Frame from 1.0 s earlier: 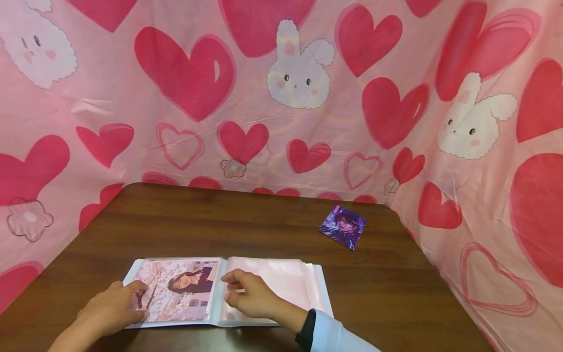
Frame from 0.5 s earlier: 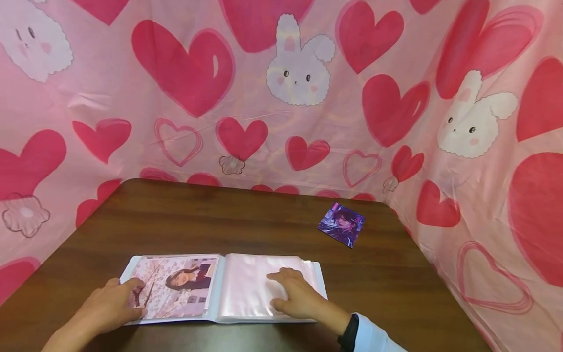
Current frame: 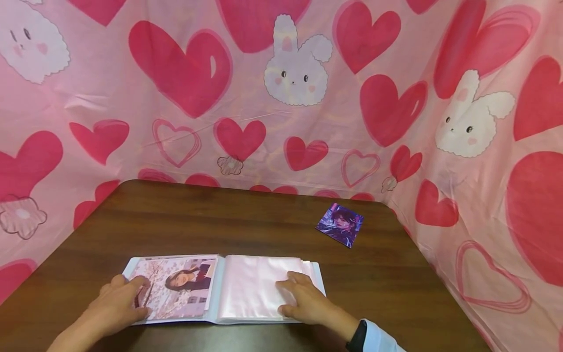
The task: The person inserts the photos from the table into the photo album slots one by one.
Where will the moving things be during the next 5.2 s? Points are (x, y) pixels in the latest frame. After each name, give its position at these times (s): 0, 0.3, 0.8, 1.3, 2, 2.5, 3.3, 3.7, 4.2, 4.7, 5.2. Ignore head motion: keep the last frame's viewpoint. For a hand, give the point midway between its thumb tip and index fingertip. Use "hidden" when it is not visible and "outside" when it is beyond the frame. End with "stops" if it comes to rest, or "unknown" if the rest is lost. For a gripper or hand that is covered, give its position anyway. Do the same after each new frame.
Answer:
purple portrait photo: (340, 225) (340, 225) (340, 225) (339, 224) (346, 238) (346, 241) (343, 232) (330, 228) (313, 232) (281, 248) (255, 267)
left hand: (144, 303) (170, 311) (172, 320) (170, 318) (166, 319) (166, 320) (167, 319) (167, 316) (172, 307) (199, 269) (211, 259)
right hand: (274, 300) (278, 301) (284, 298) (335, 242) (355, 255) (362, 257) (362, 246) (347, 241) (332, 245) (303, 257) (281, 260)

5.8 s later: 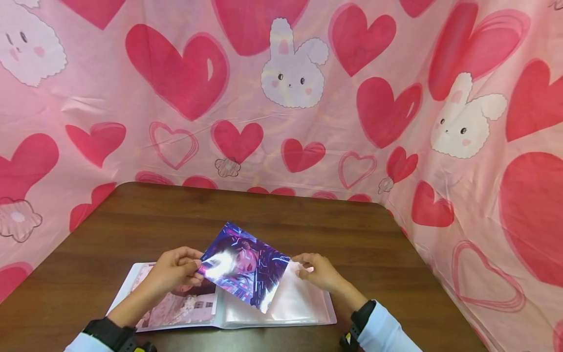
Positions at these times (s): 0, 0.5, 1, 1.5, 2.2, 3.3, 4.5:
purple portrait photo: (244, 266) (237, 264) (221, 260) (203, 260) (210, 263) (215, 270) (242, 275)
light blue photo album: (221, 294) (221, 294) (231, 287) (235, 283) stops
left hand: (196, 263) (190, 264) (173, 266) (157, 264) (164, 269) (169, 272) (199, 278)
right hand: (290, 270) (293, 284) (299, 275) (301, 276) stops

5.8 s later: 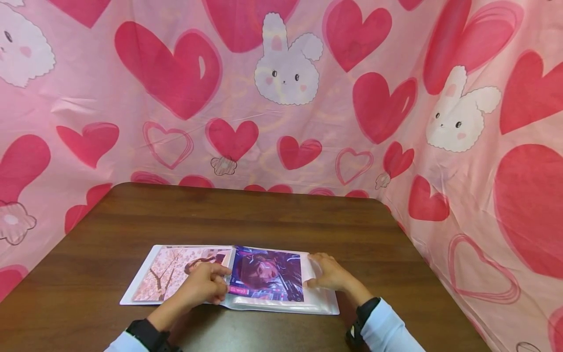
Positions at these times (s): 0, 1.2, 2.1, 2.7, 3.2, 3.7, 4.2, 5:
left hand: (224, 285) (237, 288) (234, 257) (219, 258) (181, 255) (175, 250) (141, 258) (131, 263)

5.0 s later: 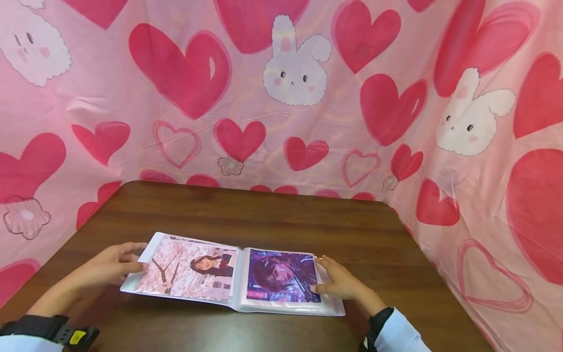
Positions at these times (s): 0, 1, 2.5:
light blue photo album: (238, 278) (244, 277) (254, 276)
left hand: (139, 260) (148, 254) (227, 265)
right hand: (310, 277) (330, 298) (331, 299)

